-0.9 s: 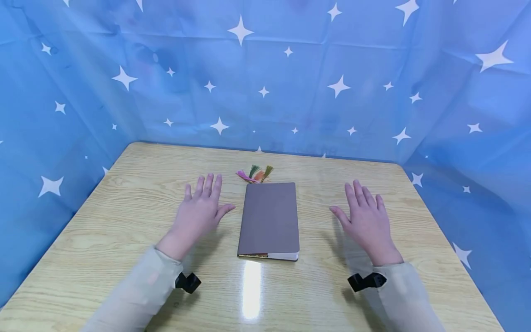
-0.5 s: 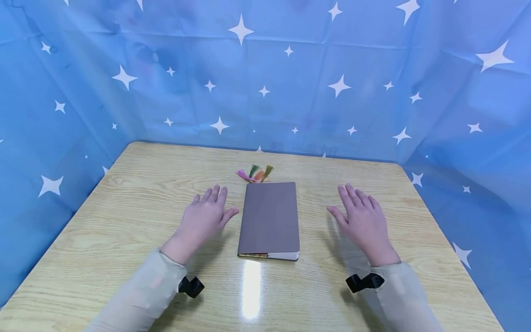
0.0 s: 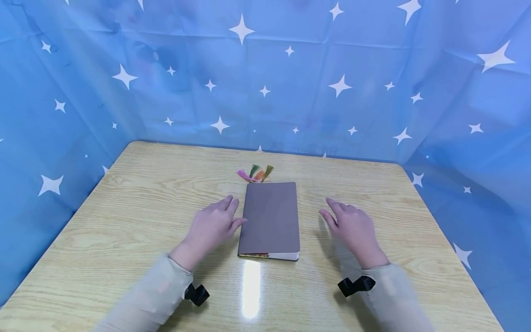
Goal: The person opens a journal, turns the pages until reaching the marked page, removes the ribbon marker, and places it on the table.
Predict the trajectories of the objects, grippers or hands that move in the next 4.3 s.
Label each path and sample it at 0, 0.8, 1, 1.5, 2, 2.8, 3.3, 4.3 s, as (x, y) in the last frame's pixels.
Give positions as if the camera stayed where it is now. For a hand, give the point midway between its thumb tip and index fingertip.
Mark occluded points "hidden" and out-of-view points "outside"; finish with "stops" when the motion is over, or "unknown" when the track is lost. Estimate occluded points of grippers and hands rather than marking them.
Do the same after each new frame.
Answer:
gray-brown journal: (270, 220) (270, 220) (270, 221) (270, 219) (268, 217) (259, 218) (248, 216) (244, 217)
left hand: (247, 211) (268, 237) (271, 240) (271, 240) (273, 232) (238, 212) (219, 221) (210, 234)
right hand: (331, 207) (314, 211) (309, 213) (304, 214) (293, 203) (282, 210) (287, 222) (290, 238)

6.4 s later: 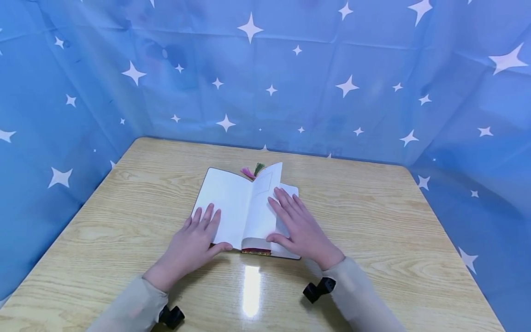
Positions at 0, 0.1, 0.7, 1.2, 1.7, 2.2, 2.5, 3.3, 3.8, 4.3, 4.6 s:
left hand: (231, 228) (232, 228) (235, 224) (230, 220) (224, 220) (230, 224) (228, 228) (224, 233) stops

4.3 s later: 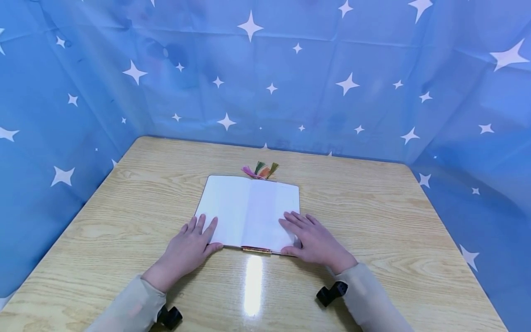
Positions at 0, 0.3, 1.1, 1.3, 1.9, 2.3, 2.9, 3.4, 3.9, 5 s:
left hand: (225, 233) (226, 233) (231, 233) (233, 232) (234, 225) (233, 221) (227, 221) (228, 220) (231, 227) (231, 235)

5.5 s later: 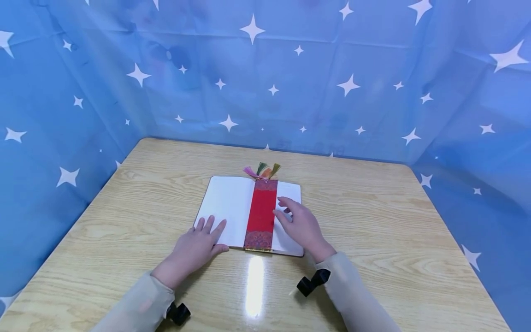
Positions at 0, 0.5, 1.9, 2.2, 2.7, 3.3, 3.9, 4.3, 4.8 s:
red bookmark with pink tassel: (262, 213) (262, 213) (271, 215) (276, 215) (286, 215) (305, 217) (317, 218) (321, 220) (322, 224)
right hand: (281, 207) (281, 206) (287, 205) (291, 205) (302, 206) (321, 210) (336, 211) (340, 213) (343, 216)

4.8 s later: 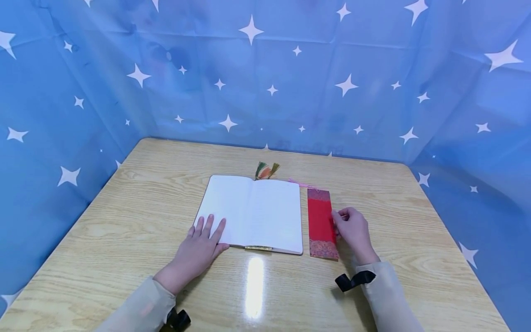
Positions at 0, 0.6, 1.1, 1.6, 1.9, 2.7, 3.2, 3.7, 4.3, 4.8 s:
right hand: (342, 215) (326, 211) (303, 226) (297, 235) (297, 235) (293, 229) (290, 224) (284, 223) (286, 217) (289, 218)

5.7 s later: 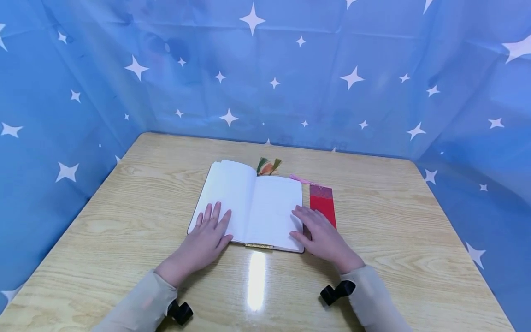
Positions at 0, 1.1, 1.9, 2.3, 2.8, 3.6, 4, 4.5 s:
right hand: (298, 225) (296, 234) (294, 231) (292, 229) (285, 225) (275, 223) (279, 223) (282, 222)

